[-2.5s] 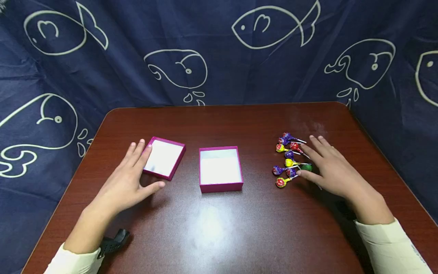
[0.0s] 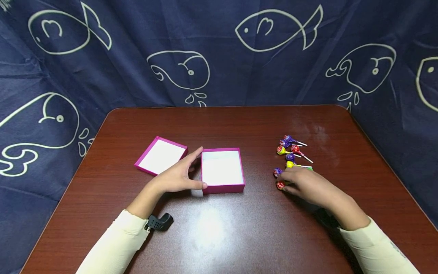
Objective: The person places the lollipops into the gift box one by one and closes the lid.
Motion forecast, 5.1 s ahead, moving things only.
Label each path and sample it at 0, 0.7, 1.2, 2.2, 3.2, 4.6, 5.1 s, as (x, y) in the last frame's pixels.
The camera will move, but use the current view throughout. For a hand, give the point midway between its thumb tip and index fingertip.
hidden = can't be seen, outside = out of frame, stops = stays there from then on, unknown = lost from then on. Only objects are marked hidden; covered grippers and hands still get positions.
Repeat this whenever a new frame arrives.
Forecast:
yellow and red lollipop: (281, 185) (275, 179) (266, 171) (232, 167) (208, 173) (209, 182) (210, 184)
right hand: (283, 187) (279, 182) (269, 173) (236, 171) (214, 175) (213, 181) (217, 173)

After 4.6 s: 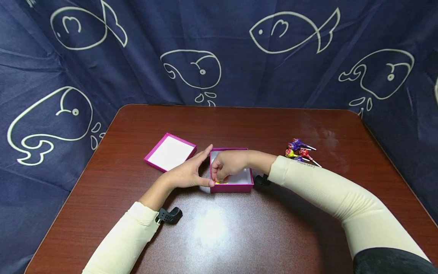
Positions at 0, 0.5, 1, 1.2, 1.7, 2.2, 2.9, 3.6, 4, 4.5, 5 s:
purple lollipop: (286, 177) (286, 177) (286, 177) (286, 177) (286, 177) (286, 177) (286, 176) (285, 176) (284, 174) (280, 170) (270, 166)
right hand: (221, 181) (225, 173) (244, 165) (255, 167) (277, 165) (291, 171) (290, 177) (290, 179) (289, 177) (284, 172) (275, 169)

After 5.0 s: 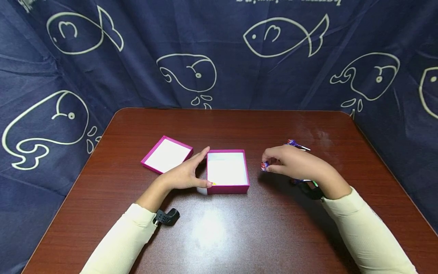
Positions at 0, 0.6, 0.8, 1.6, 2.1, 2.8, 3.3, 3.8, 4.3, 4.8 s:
purple lollipop: (265, 166) (253, 162) (248, 161) (235, 160) (225, 166) (219, 173) (220, 179) (220, 179) (224, 185) (224, 185)
right hand: (270, 169) (257, 166) (253, 164) (239, 163) (230, 169) (223, 174) (225, 179) (225, 181) (225, 178) (233, 165)

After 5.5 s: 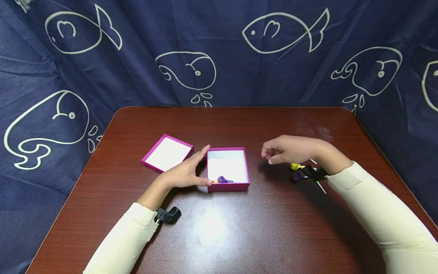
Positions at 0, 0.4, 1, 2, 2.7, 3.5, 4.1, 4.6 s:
purple lollipop: (296, 177) (296, 177) (296, 177) (294, 177) (295, 179) (284, 170) (260, 161) (242, 162)
right hand: (272, 162) (292, 166) (298, 177) (298, 179) (298, 181) (287, 171) (264, 163) (244, 165)

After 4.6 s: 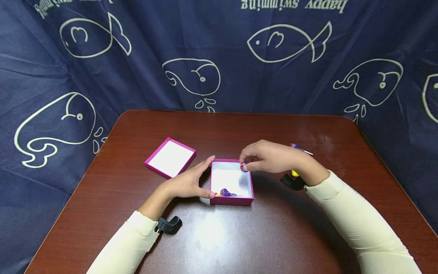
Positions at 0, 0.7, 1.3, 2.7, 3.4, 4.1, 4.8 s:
purple lollipop: (244, 167) (223, 175) (217, 179) (217, 187) stops
right hand: (247, 170) (226, 177) (220, 181) (221, 187) (255, 161) (294, 167) (299, 174)

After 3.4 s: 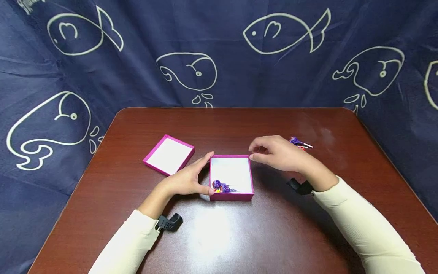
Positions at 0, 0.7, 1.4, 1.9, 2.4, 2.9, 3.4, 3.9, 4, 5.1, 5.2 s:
yellow lollipop: (295, 167) (295, 167) (294, 166) (295, 166) (290, 163) (282, 162) (271, 160) (254, 161) (248, 161) (222, 168) (223, 170)
right hand: (254, 156) (294, 161) (298, 168) (298, 168) (293, 165) (286, 165) (275, 162) (258, 163) (253, 164) (227, 171) (227, 171)

